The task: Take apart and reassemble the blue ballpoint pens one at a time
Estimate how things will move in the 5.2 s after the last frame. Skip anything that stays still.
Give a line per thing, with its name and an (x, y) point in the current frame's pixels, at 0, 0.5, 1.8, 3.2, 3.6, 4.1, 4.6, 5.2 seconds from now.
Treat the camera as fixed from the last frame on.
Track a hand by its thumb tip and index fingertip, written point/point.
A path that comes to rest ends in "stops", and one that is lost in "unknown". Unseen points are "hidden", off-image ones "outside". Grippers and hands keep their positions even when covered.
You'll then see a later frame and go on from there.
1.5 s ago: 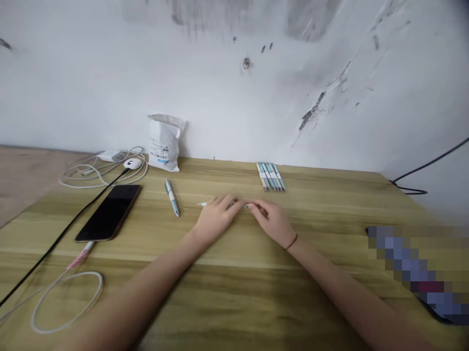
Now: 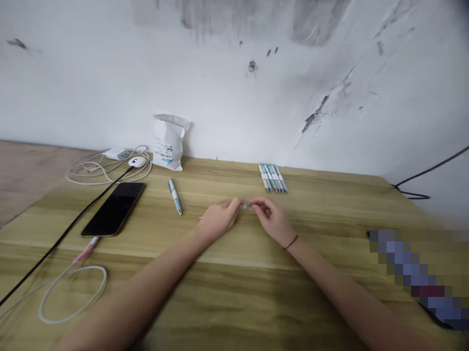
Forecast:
right hand: (254, 206)/(250, 205) (254, 206)/(252, 205) (252, 207)/(250, 201) (254, 207)/(249, 204) (256, 208)/(248, 207) (254, 208)/(250, 206) (254, 207)/(251, 206) (252, 210)/(254, 215)

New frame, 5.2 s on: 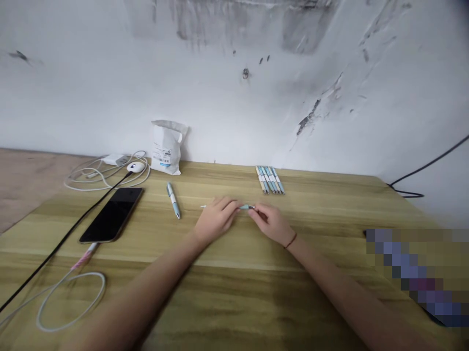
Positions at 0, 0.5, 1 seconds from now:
light blue and white ballpoint pen: (227, 207) (227, 206) (237, 203)
right hand: (250, 212)/(251, 217) (252, 211)/(249, 209) (260, 206)/(257, 206)

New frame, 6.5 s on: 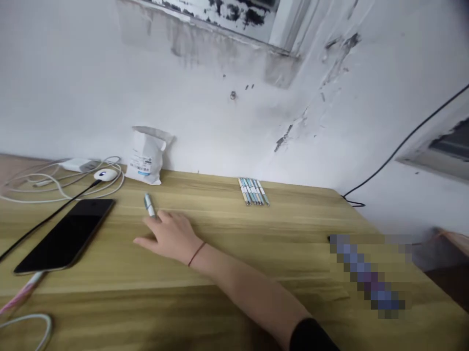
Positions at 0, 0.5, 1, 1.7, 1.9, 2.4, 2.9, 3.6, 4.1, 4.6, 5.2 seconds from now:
light blue and white ballpoint pen: (152, 211) (208, 226) (222, 230) (213, 239) stops
right hand: (135, 242)/(148, 225) (217, 244)/(212, 234) (239, 239)/(234, 237) (245, 240)/(237, 244) (241, 238)/(236, 237) (243, 236)/(238, 237) (244, 237)/(238, 236) (247, 231)/(243, 231) (243, 237)/(237, 236) stops

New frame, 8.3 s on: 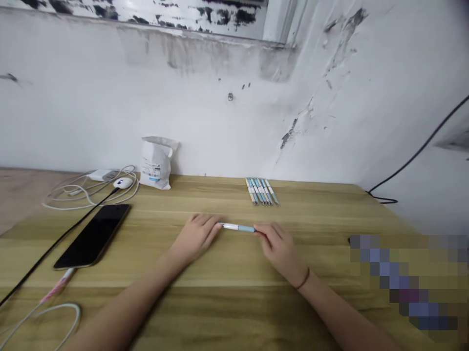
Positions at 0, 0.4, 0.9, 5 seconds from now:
light blue and white ballpoint pen: (229, 226) (233, 225) (296, 198) hidden
left hand: (221, 228)/(226, 220) (218, 226)/(220, 220) (217, 225)/(222, 223) (224, 235)/(229, 235)
right hand: (259, 233)/(252, 231) (259, 231)/(252, 231) (301, 209)/(302, 214) (256, 194)/(273, 181)

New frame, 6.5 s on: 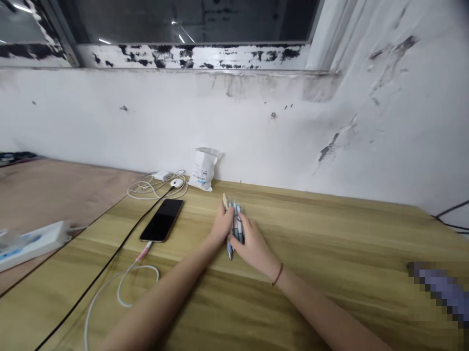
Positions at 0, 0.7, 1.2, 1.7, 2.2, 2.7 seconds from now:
left hand: (233, 206)/(230, 199) (236, 209)/(233, 201) (238, 210)/(237, 201) (243, 215)/(244, 206) (244, 215)/(248, 211) (248, 218)/(250, 213)
right hand: (233, 236)/(234, 213) (231, 249)/(231, 223) (234, 251)/(238, 220) (247, 248)/(238, 235) (248, 247)/(244, 238) (242, 254)/(241, 236)

